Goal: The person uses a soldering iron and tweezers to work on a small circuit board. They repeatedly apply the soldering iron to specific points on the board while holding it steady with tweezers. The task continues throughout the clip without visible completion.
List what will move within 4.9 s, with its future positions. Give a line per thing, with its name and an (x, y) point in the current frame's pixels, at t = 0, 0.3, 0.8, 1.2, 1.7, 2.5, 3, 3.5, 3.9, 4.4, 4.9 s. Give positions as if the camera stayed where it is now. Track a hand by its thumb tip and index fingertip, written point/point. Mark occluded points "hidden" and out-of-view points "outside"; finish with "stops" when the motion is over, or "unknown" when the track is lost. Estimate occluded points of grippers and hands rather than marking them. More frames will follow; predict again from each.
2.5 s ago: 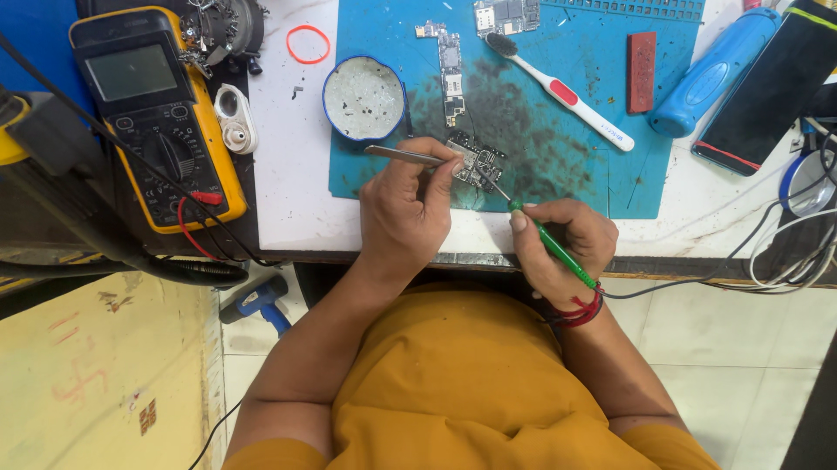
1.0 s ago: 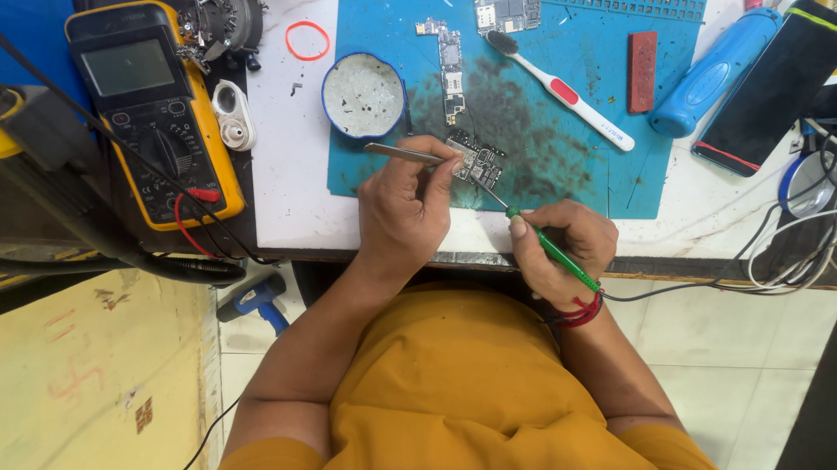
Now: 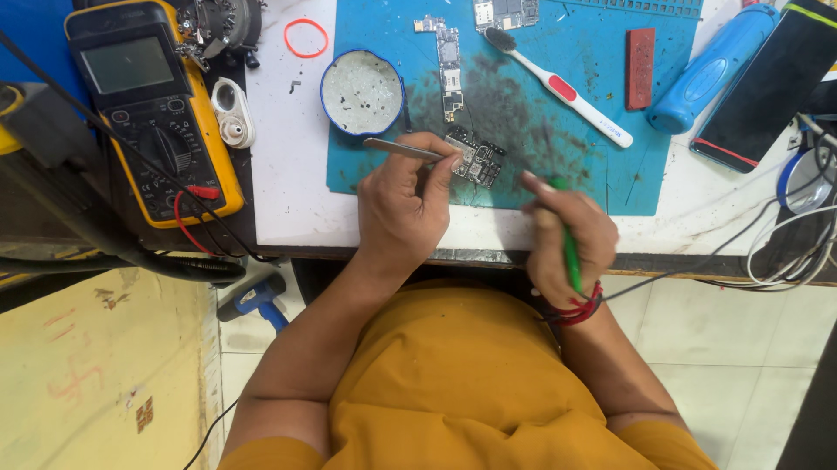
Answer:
green soldering iron: (565, 215) (508, 186) (534, 192) (542, 224) (539, 226) (538, 227) (539, 229) (539, 230) (559, 217) (539, 164) (553, 218)
right hand: (533, 209)/(540, 181) (495, 194)/(490, 153) (488, 195)/(529, 154) (524, 205)/(536, 195) (519, 205)/(533, 204) (516, 207)/(531, 207) (516, 209)/(530, 209) (518, 212)/(530, 213) (524, 197)/(533, 179) (506, 168)/(519, 130) (542, 208)/(547, 194)

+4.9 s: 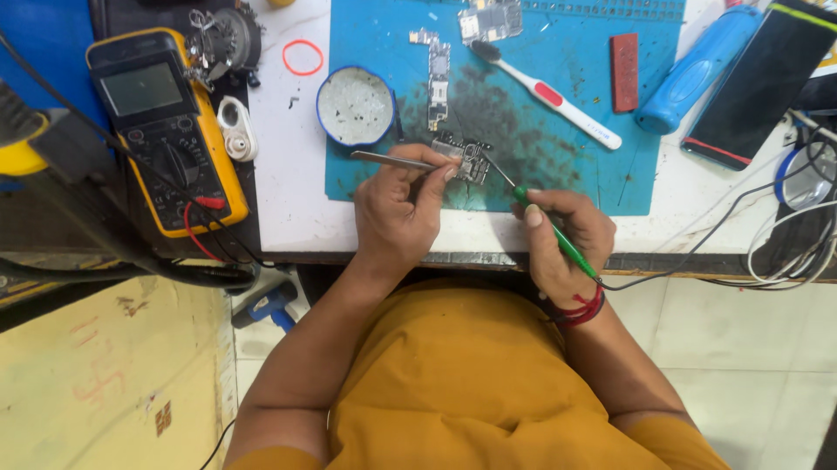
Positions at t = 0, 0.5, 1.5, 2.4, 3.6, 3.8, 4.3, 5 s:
green soldering iron: (543, 218) (536, 229) (537, 228) (538, 227) (532, 224) stops
right hand: (531, 208)/(536, 194) (515, 211)/(529, 213) (515, 208)/(526, 210) (517, 208)/(527, 210) (510, 208)/(520, 208) stops

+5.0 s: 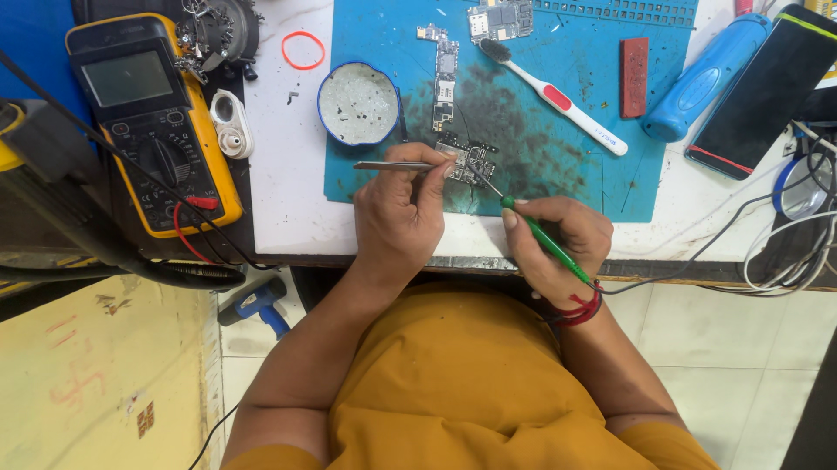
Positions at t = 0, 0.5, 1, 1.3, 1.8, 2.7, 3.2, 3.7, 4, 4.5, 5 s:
green soldering iron: (532, 226) (531, 229) (531, 232) (525, 219) (528, 195) (538, 232) stops
small black circuit board: (466, 161) (465, 160) (466, 161) (466, 166) (473, 177) (475, 171) stops
left hand: (448, 163)/(438, 158) (448, 164)/(438, 159) (448, 163)/(438, 159) (437, 155)/(426, 142) (448, 160)/(435, 156) (456, 164)/(448, 159) stops
right hand: (514, 211)/(523, 211) (513, 211)/(523, 211) (516, 213)/(524, 211) (498, 215)/(505, 192) (499, 200)/(514, 157) (518, 214)/(532, 212) stops

